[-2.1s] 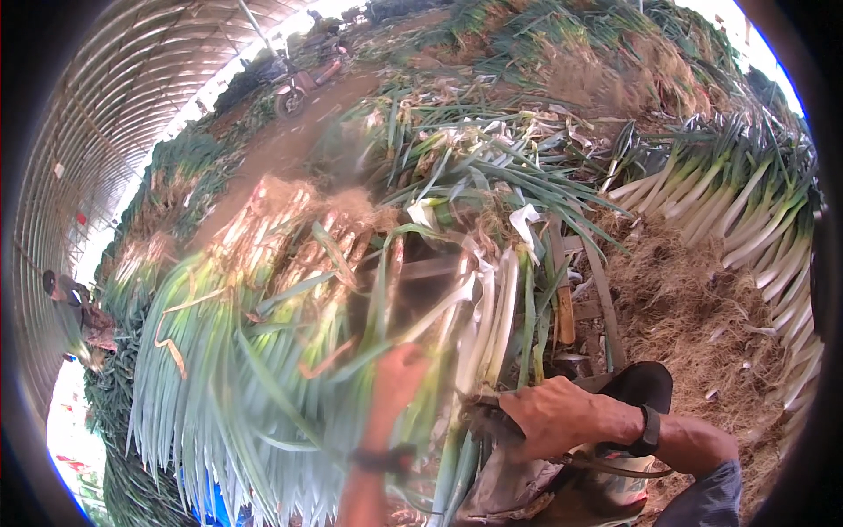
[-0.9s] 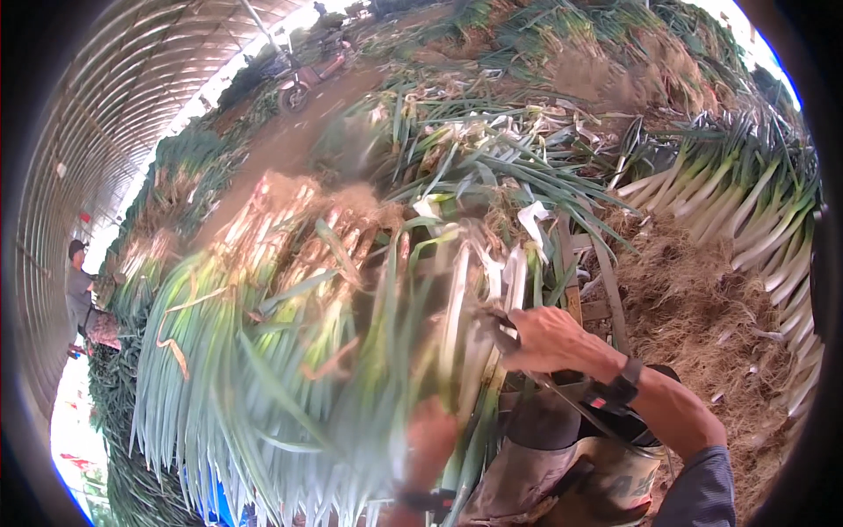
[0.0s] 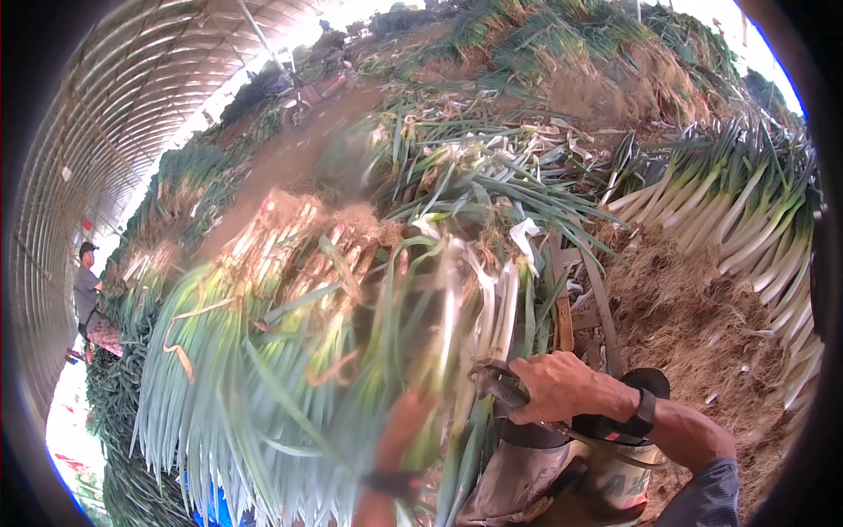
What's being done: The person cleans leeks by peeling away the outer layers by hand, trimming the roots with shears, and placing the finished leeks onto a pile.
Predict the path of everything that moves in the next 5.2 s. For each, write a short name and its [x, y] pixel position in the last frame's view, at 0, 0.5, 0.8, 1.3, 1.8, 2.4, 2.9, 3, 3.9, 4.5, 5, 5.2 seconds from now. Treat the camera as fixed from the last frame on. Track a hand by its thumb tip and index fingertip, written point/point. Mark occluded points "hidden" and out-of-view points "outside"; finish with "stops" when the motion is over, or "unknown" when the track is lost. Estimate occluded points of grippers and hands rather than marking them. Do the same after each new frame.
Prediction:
dark metal hand tool with hose: [501, 383] [501, 376] [532, 386] [478, 424] [468, 414] [461, 401] [466, 424] [466, 423] [473, 373] [483, 323] [475, 384] [480, 356]
bunch of leeks: [444, 349] [431, 345] [430, 345] [459, 361] [459, 361] [412, 367] [414, 368] [413, 368] [426, 374] [426, 358] [421, 378] [426, 378]
left hand: [434, 399]/[430, 396] [424, 396]/[426, 392] [450, 376]/[443, 369] [425, 404]/[409, 389] [382, 341]/[376, 337] [414, 396]/[403, 388] [419, 388]/[406, 385] [418, 388]/[406, 386] [416, 403]/[420, 403] [409, 401]/[413, 392] [404, 434]/[406, 421] [414, 429]/[419, 416]
right hand: [516, 416]/[526, 379] [516, 411]/[511, 370] [551, 422]/[555, 366] [498, 451]/[506, 414] [486, 441]/[496, 410] [474, 431]/[486, 400] [480, 449]/[490, 416] [479, 451]/[489, 417] [486, 404]/[502, 373] [495, 351]/[488, 310] [489, 409]/[500, 380] [495, 384]/[509, 359]

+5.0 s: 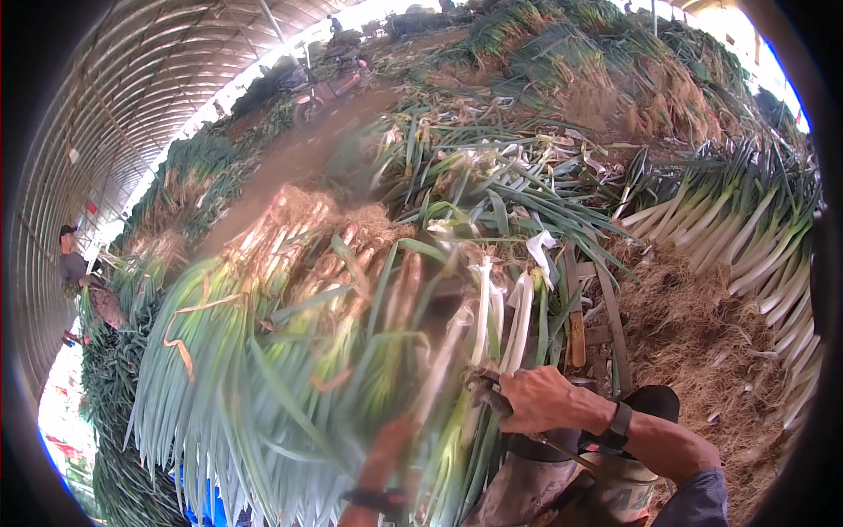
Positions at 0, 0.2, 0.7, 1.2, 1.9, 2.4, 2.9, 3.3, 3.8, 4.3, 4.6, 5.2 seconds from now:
dark metal hand tool with hose: [491, 394] [497, 366] [502, 419] [502, 359] [533, 362] [538, 400] [565, 377] [527, 377] hidden hidden hidden hidden
bunch of leeks: [432, 385] [438, 385] [437, 387] [448, 382] [462, 383] [453, 376] [474, 372] [479, 370] [470, 355] [457, 337] [480, 343] [489, 351]
left hand: [410, 439]/[412, 426] [421, 435]/[426, 422] [426, 418]/[432, 415] [436, 421]/[440, 425] [466, 413]/[450, 401] [450, 400]/[443, 388] [477, 408]/[459, 396] [487, 398]/[460, 394] [468, 401]/[460, 389] [447, 393]/[436, 368] [453, 396]/[450, 370] [469, 404]/[456, 384]
right hand: [504, 419]/[515, 391] [510, 395]/[524, 371] [517, 443]/[521, 411] [517, 391]/[529, 364] [542, 393]/[557, 360] [555, 431]/[558, 399] [572, 403]/[590, 374] [526, 386]/[538, 372] [509, 372]/[511, 365] [512, 356]/[497, 348] [500, 364]/[492, 367] [494, 359]/[496, 364]

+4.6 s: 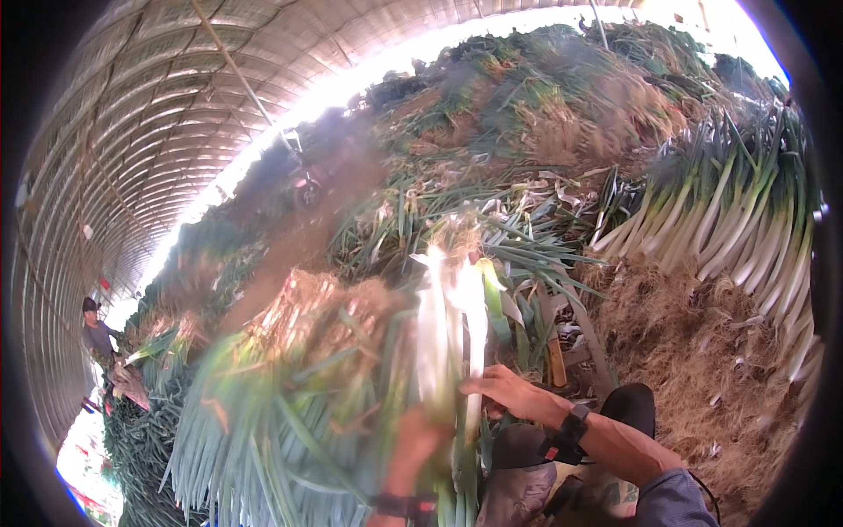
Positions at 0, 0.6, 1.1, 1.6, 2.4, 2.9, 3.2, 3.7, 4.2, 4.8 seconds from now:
bunch of leeks: [445, 375] [453, 380] [433, 391] [458, 397] [437, 416] [455, 447] [483, 448] [439, 445] [469, 439] [475, 449]
peeled leek skins: hidden hidden hidden hidden hidden [490, 329] [549, 298] [481, 365] [495, 333] [492, 356]
left hand: [445, 428]/[441, 407] [458, 432]/[447, 418] [431, 444]/[425, 424] [466, 452]/[460, 428] [447, 467]/[425, 448] [450, 508]/[429, 485] outside/[425, 506] [437, 522]/[412, 502] [453, 524]/[429, 504] outside/[428, 503]
right hand: [473, 392]/[469, 397] [470, 390]/[475, 395] [465, 397]/[469, 395] [460, 399]/[453, 405] [473, 380]/[487, 337] [492, 301]/[491, 292] [537, 264]/[542, 268] [498, 366]/[482, 346] [512, 327]/[504, 317] [504, 338]/[466, 307]

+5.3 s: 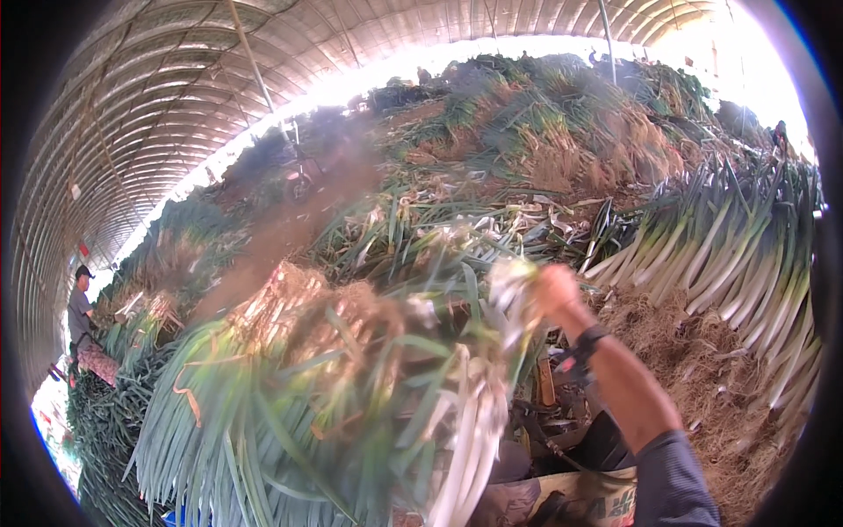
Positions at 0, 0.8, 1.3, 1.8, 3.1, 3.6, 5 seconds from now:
bunch of leeks: [468, 458] [442, 454] [440, 473] [378, 442] [409, 474] [342, 480] [400, 475]
peeled leek skins: [516, 296] [494, 399] [521, 305] [495, 373] [479, 288] [475, 438] [485, 331]
left hand: outside/[413, 520] outside/[412, 510] outside [375, 519]/[384, 505] [384, 526]/[406, 524] outside [407, 524]/[398, 511]
right hand: [531, 290]/[537, 290] [493, 378]/[479, 352] [542, 277]/[542, 276] [495, 348]/[461, 323] [494, 296]/[497, 291] [481, 430]/[459, 427] [484, 305]/[482, 306]

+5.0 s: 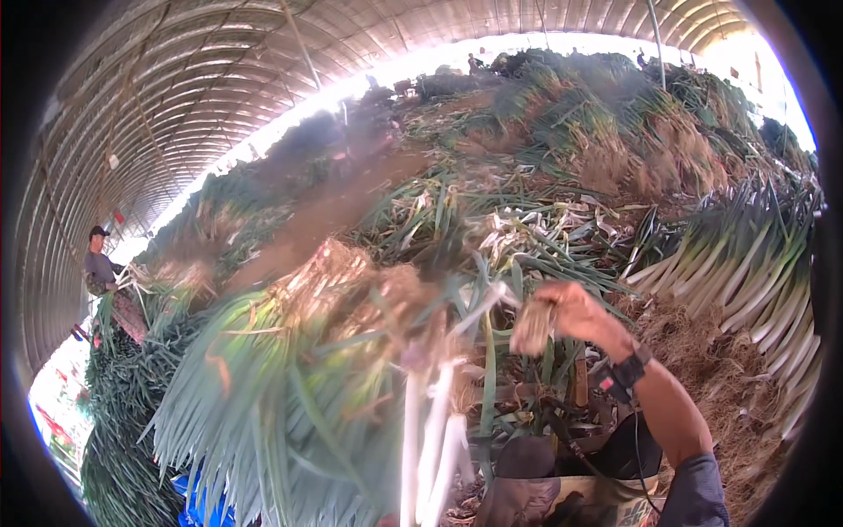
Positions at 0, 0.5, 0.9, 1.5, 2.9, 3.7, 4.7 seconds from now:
bunch of leeks: [428, 461] [449, 466] [468, 468] [482, 470] [467, 467] [425, 446] [459, 464]
left hand: [426, 510]/[419, 497] [441, 523]/[428, 505] outside/[430, 517] outside/[441, 521] outside/[424, 509] [419, 525]/[424, 499] outside/[436, 518]
right hand: [535, 299]/[533, 300] [542, 303]/[532, 298] [498, 405]/[510, 383] [532, 354]/[550, 349] [545, 357]/[548, 345] [480, 440]/[474, 417] [564, 310]/[560, 271]

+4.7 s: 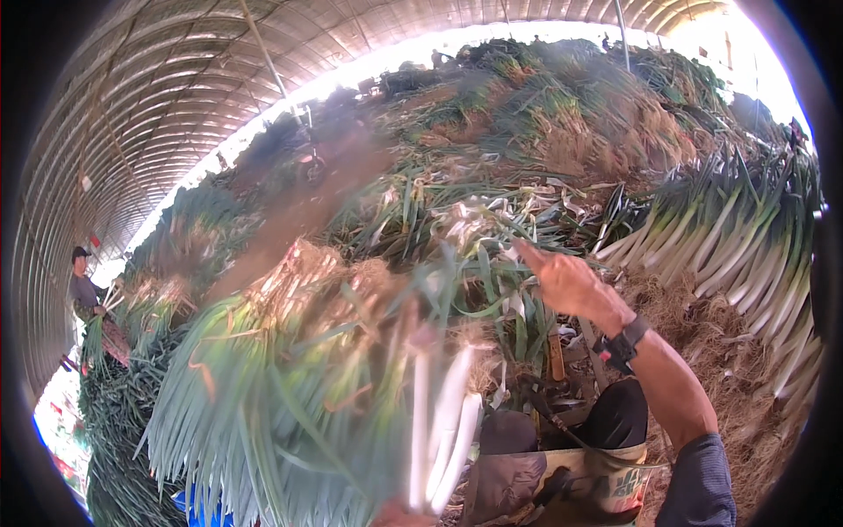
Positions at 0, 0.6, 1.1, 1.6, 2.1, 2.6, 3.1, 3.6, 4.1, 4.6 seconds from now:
bunch of leeks: [440, 445] [464, 440] [450, 402] [509, 379] [580, 313] [724, 144] [762, 239] stops
left hand: [393, 517]/[427, 504] [436, 516]/[435, 489] [449, 466]/[443, 438] [458, 475]/[455, 431] [404, 463]/[380, 439] [356, 435]/[346, 415] [398, 461]/[386, 452] [430, 473]/[433, 462] [443, 488]/[440, 474] [441, 495]/[439, 482]
right hand: [526, 286]/[519, 248] [548, 278]/[523, 252] [485, 401]/[440, 395] [490, 396]/[495, 391] [539, 315]/[540, 315] [742, 195]/[749, 185] [731, 266]/[745, 251] [663, 310]/[665, 311] [539, 409]/[539, 374] [560, 397]/[567, 369]

